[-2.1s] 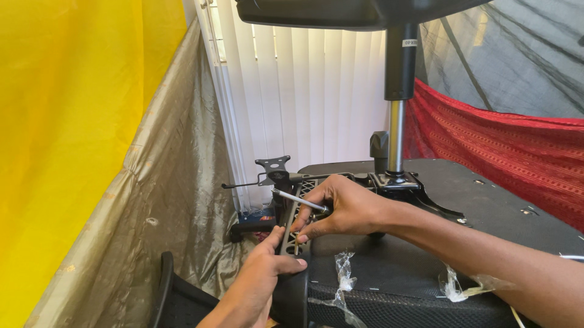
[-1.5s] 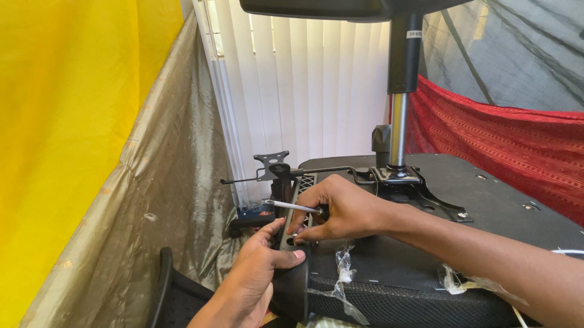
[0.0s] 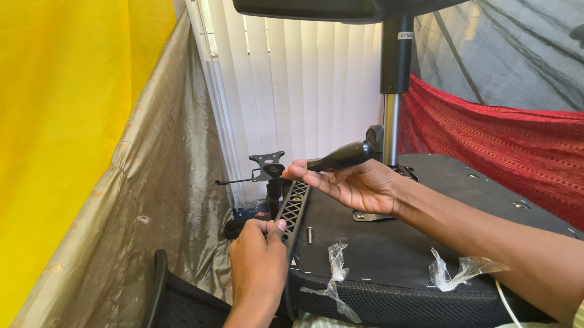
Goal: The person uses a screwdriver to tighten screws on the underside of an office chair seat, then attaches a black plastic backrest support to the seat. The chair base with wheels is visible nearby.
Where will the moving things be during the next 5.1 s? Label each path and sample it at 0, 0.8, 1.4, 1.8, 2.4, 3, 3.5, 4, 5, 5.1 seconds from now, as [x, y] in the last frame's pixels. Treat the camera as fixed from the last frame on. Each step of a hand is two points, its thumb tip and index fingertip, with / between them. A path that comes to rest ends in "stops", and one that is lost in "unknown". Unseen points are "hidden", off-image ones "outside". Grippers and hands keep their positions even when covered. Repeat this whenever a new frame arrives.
black-handled screwdriver: [321, 165] [314, 185] [304, 211] [303, 205] [317, 179] [316, 192] [311, 176] [300, 197] [316, 215] [314, 216]
black plastic lattice support: [288, 223] [289, 223] [285, 244] [279, 243] [259, 218] [268, 221] [274, 224] [271, 244] [275, 224] [275, 225]
silver screw: [309, 235] [309, 235] [309, 235] [309, 235] [309, 235] [309, 235] [309, 235] [309, 235] [318, 246] [321, 248]
silver screw: hidden hidden hidden hidden [289, 210] [300, 220] [274, 207] hidden hidden hidden
left hand: [279, 222]/[273, 235] [293, 224]/[281, 230] [287, 220]/[286, 229] [273, 224]/[278, 224] [264, 220]/[263, 223] [282, 237]/[284, 213] [281, 218]/[288, 222] [292, 229]/[298, 227] [264, 218]/[275, 213] [264, 219]/[277, 216]
right hand: [324, 175]/[296, 164] [307, 204]/[291, 197] [295, 236]/[277, 222] [288, 228]/[280, 215] [293, 204]/[290, 197] [301, 217]/[297, 210] [296, 199]/[293, 191] [287, 223]/[282, 216] [314, 245]/[317, 229] [317, 246]/[320, 239]

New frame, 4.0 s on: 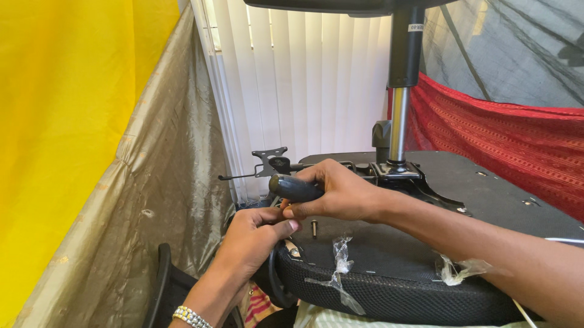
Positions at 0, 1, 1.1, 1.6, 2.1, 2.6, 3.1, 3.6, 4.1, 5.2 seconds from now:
black-handled screwdriver: [304, 191] [319, 209] [317, 211] [310, 178] [328, 169] [309, 175] [311, 178] [317, 187] [315, 174] [305, 171]
black plastic lattice support: [274, 239] [278, 218] [278, 220] [273, 236] [276, 221] [276, 221] [276, 221] [276, 221] [276, 221] [280, 218]
silver screw: [314, 229] [322, 241] [324, 242] [290, 215] [260, 212] [245, 217] [229, 222] hidden hidden hidden
left hand: [295, 224]/[301, 221] [267, 213]/[278, 208] [267, 214]/[280, 211] [284, 210]/[297, 211] [259, 219]/[272, 207] [255, 211]/[263, 216] [229, 211]/[227, 224] [229, 224]/[235, 223] [234, 217]/[248, 213] [288, 236]/[293, 233]
right hand: [291, 217]/[286, 211] [317, 240]/[320, 224] [320, 240]/[323, 234] [293, 206]/[294, 200] [312, 147]/[297, 149] [306, 151]/[301, 146] [307, 151]/[307, 149] [313, 159]/[313, 166] [317, 146]/[312, 146] [299, 160]/[307, 87]

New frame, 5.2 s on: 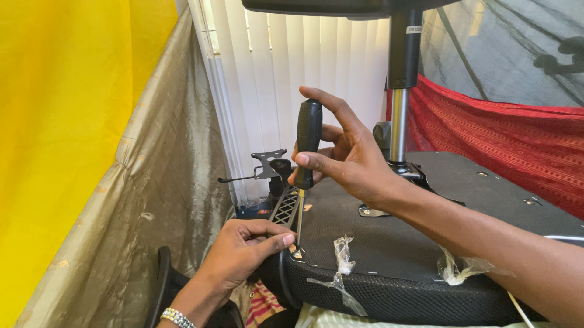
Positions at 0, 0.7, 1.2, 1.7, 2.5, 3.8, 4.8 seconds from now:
black-handled screwdriver: [304, 175] [294, 177] [289, 180] [284, 179] [292, 175] stops
right hand: [298, 163]/[305, 89] [288, 164]/[289, 96] [283, 152]/[274, 103] [276, 132]/[261, 108] [277, 142]/[271, 105] [279, 136]/[260, 100] [276, 134]/[270, 102]

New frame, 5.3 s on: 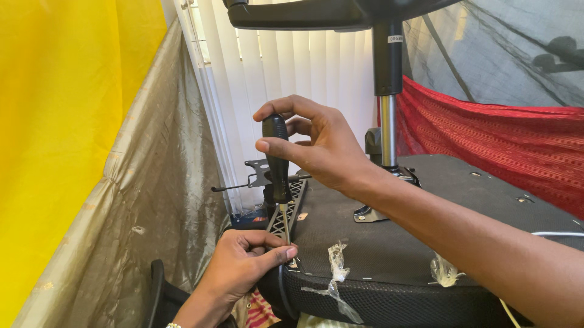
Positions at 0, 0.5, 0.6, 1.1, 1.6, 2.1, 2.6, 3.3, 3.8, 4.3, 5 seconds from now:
right hand: [261, 148]/[257, 118] [256, 156]/[246, 120] [258, 156]/[248, 119] [263, 149]/[247, 113] [255, 160]/[244, 120] [254, 153]/[238, 120] [261, 152]/[243, 120] [265, 143]/[252, 112] [262, 145]/[272, 111] [257, 149]/[260, 118] [255, 146]/[260, 117]

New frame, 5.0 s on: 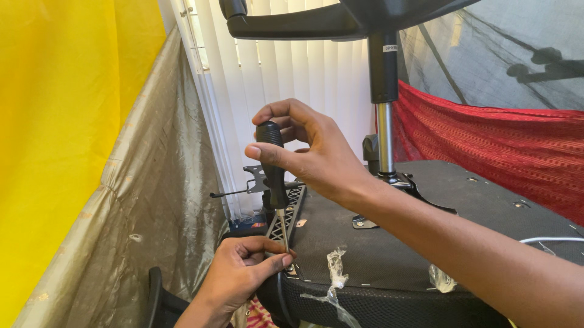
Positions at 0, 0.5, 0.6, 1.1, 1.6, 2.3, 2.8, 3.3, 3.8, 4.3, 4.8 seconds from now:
right hand: [254, 153]/[258, 125] [261, 147]/[260, 119] [259, 145]/[255, 122] [250, 171]/[255, 124] [252, 152]/[258, 125] [253, 149]/[250, 117] [250, 152]/[256, 124] [243, 163]/[243, 128] [249, 156]/[248, 129] [245, 158]/[246, 124] [266, 141]/[258, 113]

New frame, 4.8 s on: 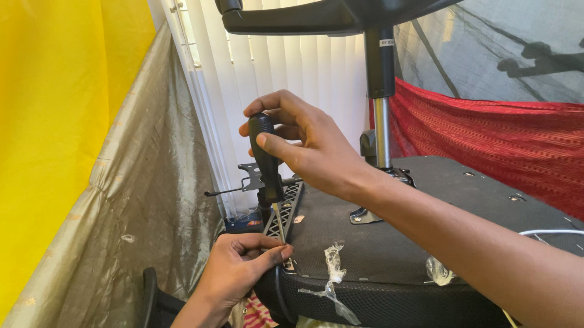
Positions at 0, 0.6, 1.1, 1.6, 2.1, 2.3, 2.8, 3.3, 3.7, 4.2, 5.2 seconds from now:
black-handled screwdriver: [273, 189] [265, 194] [271, 190] [272, 191] [272, 192] [274, 189] [268, 193] [277, 190] [274, 191] [281, 189] [335, 219]
left hand: [286, 252]/[286, 248] [286, 254]/[288, 249] [284, 253]/[287, 248] [286, 255]/[286, 251] [287, 255]/[288, 252] [285, 256]/[290, 249] [286, 256]/[289, 252] [286, 257]/[288, 251] [272, 260]/[289, 252] [275, 256]/[290, 252] [291, 265]/[288, 262]
right hand: [260, 140]/[252, 110] [248, 151]/[232, 115] [251, 146]/[240, 112] [245, 157]/[239, 118] [246, 145]/[234, 114] [256, 139]/[246, 117] [240, 150]/[231, 124] [249, 152]/[248, 121] [251, 160]/[243, 123] [257, 156]/[252, 116] [301, 191]/[298, 204]

